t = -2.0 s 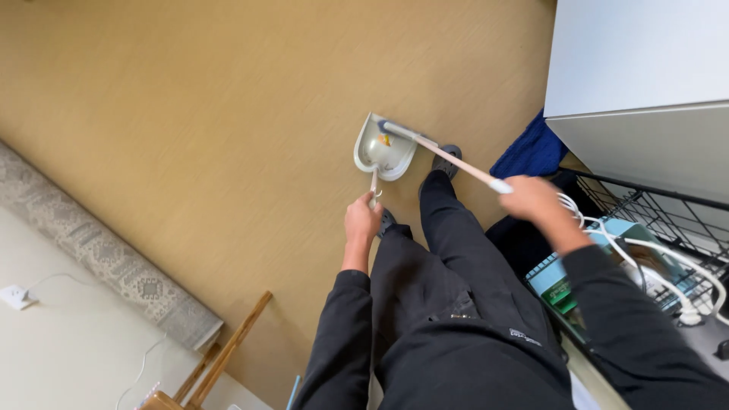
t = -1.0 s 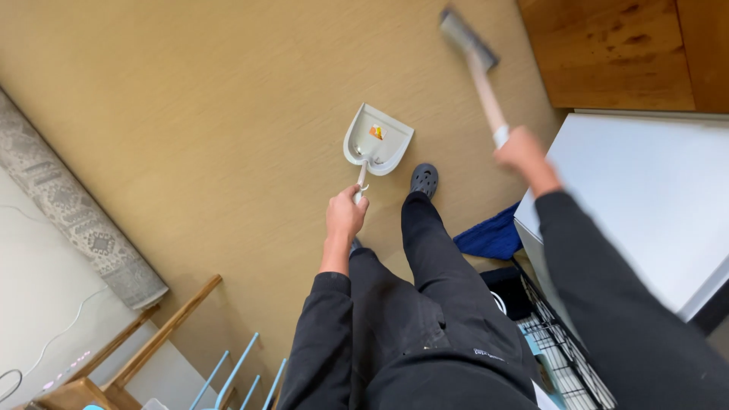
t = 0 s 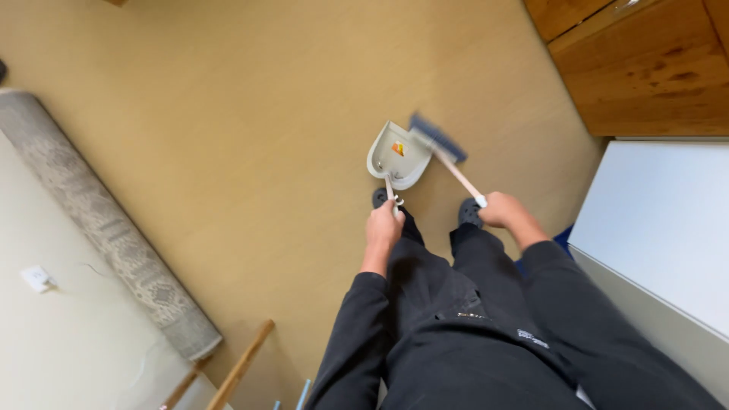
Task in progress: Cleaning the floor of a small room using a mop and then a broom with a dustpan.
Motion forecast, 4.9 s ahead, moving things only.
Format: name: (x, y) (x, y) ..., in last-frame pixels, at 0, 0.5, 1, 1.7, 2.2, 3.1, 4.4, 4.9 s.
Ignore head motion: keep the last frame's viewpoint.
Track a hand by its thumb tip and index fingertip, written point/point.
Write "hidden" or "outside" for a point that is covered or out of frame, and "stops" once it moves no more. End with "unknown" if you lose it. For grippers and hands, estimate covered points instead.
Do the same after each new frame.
grey long-handled dustpan: (398, 157) (378, 129) (431, 36) (433, 28) (427, 28) (331, 57) outside outside
pink-handled broom: (453, 170) (481, 78) outside outside (499, 3) (411, 65) outside outside
left hand: (397, 209)/(391, 197) (372, 173)/(365, 166) (444, 82)/(431, 83) (463, 60)/(449, 66) (456, 64)/(440, 65) (345, 99)/(339, 92) (301, 35)/(292, 43) (298, 33)/(295, 39)
right hand: (488, 208)/(489, 202) (565, 125)/(561, 115) outside outside outside (470, 81)/(470, 85) outside outside

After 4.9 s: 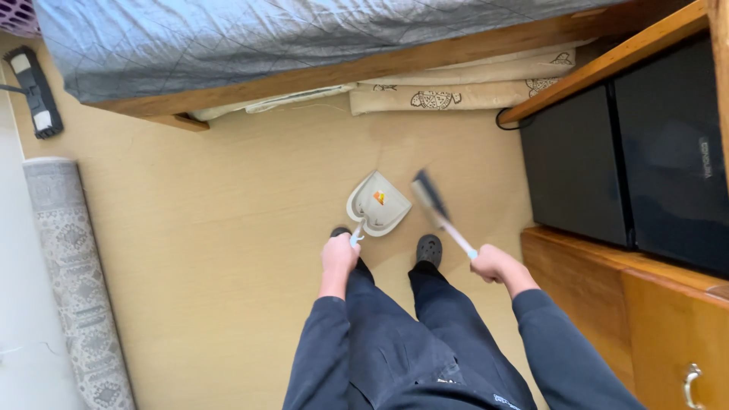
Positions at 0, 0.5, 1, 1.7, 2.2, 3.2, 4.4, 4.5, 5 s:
grey long-handled dustpan: (378, 205) (316, 191) (290, 206) (272, 293) (257, 306) (313, 361) (474, 332) (472, 332) (483, 338)
pink-handled broom: (448, 225) (501, 176) (332, 231) (468, 342) (323, 349) outside (530, 278) (514, 320) (560, 287)
left hand: (355, 243)/(350, 243) (285, 241)/(281, 237) (264, 239)/(261, 236) (234, 321)/(235, 314) (236, 342)/(235, 337) (268, 398)/(268, 385) (478, 387)/(466, 375) (483, 384)/(470, 372) (487, 398)/(473, 384)
right hand: (482, 262)/(484, 265) (528, 208)/(536, 219) (363, 273)/(367, 269) (469, 388)/(474, 396) (381, 406)/(388, 388) outside (566, 347)/(562, 325) (567, 376)/(556, 356) (611, 339)/(607, 330)

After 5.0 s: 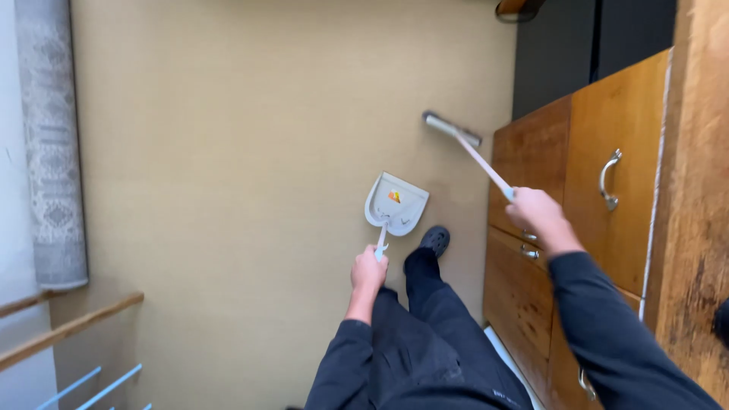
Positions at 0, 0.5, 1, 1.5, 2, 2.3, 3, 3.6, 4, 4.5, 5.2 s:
grey long-handled dustpan: (395, 205) (367, 233) (346, 252) (336, 253) (340, 255) (340, 259) (341, 261) (339, 259) stops
pink-handled broom: (477, 157) (440, 251) (395, 255) (402, 240) (420, 256) (406, 263) (404, 255) (412, 245) (403, 274) (393, 269) (389, 266)
left hand: (384, 258)/(376, 249) (355, 287)/(349, 276) (341, 299)/(333, 284) (336, 296)/(330, 281) (335, 296)/(330, 281) (336, 297)/(332, 281) (333, 298)/(330, 282) (331, 302)/(329, 285) (329, 301)/(327, 285) (329, 300)/(327, 285) (334, 296)/(326, 295)
right hand: (511, 211)/(513, 207) (513, 285)/(512, 271) (421, 303)/(425, 297) (444, 291)/(451, 282) (474, 293)/(480, 287) (431, 316)/(434, 308) (430, 305)/(433, 298) (439, 300)/(444, 292) (462, 297)/(464, 289) (424, 313)/(426, 307) (419, 310)/(420, 305)

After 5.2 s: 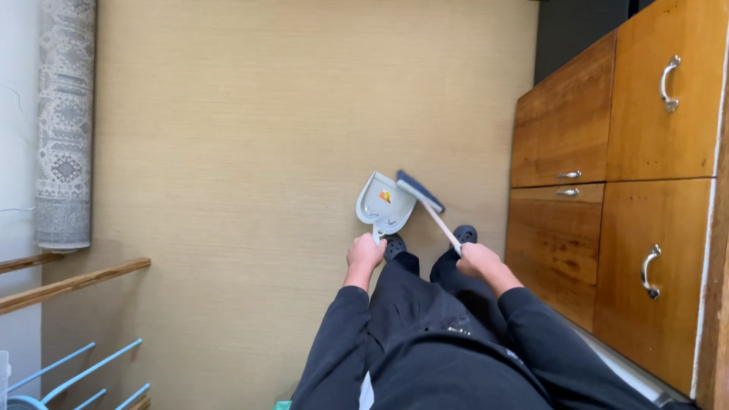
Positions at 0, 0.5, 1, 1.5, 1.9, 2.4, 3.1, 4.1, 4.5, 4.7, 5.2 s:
grey long-handled dustpan: (385, 204) (386, 207) (395, 204) (384, 200) (381, 204) (374, 211) (381, 205) (394, 204) (389, 206) (381, 208) (374, 228)
pink-handled broom: (436, 218) (437, 218) (481, 128) (433, 187) (428, 95) (423, 168) (440, 109) (489, 214) (482, 205) (485, 150) (434, 206)
left hand: (384, 241)/(374, 242) (386, 244)/(384, 248) (413, 257)/(403, 250) (411, 249)/(400, 246) (397, 250)/(393, 252) (397, 245)/(388, 248) (401, 235)/(392, 236) (392, 243)/(386, 238) (374, 252)/(370, 243) (369, 262)/(363, 252) (386, 277)/(376, 272)
right hand: (467, 259)/(466, 256) (491, 252)/(489, 245) (539, 138)/(541, 139) (494, 189)/(488, 188) (473, 83)/(474, 78) (478, 151)/(479, 148) (494, 116)/(493, 109) (519, 267)/(528, 268) (572, 224)/(574, 221) (545, 172)/(552, 171) (505, 178)/(504, 171)

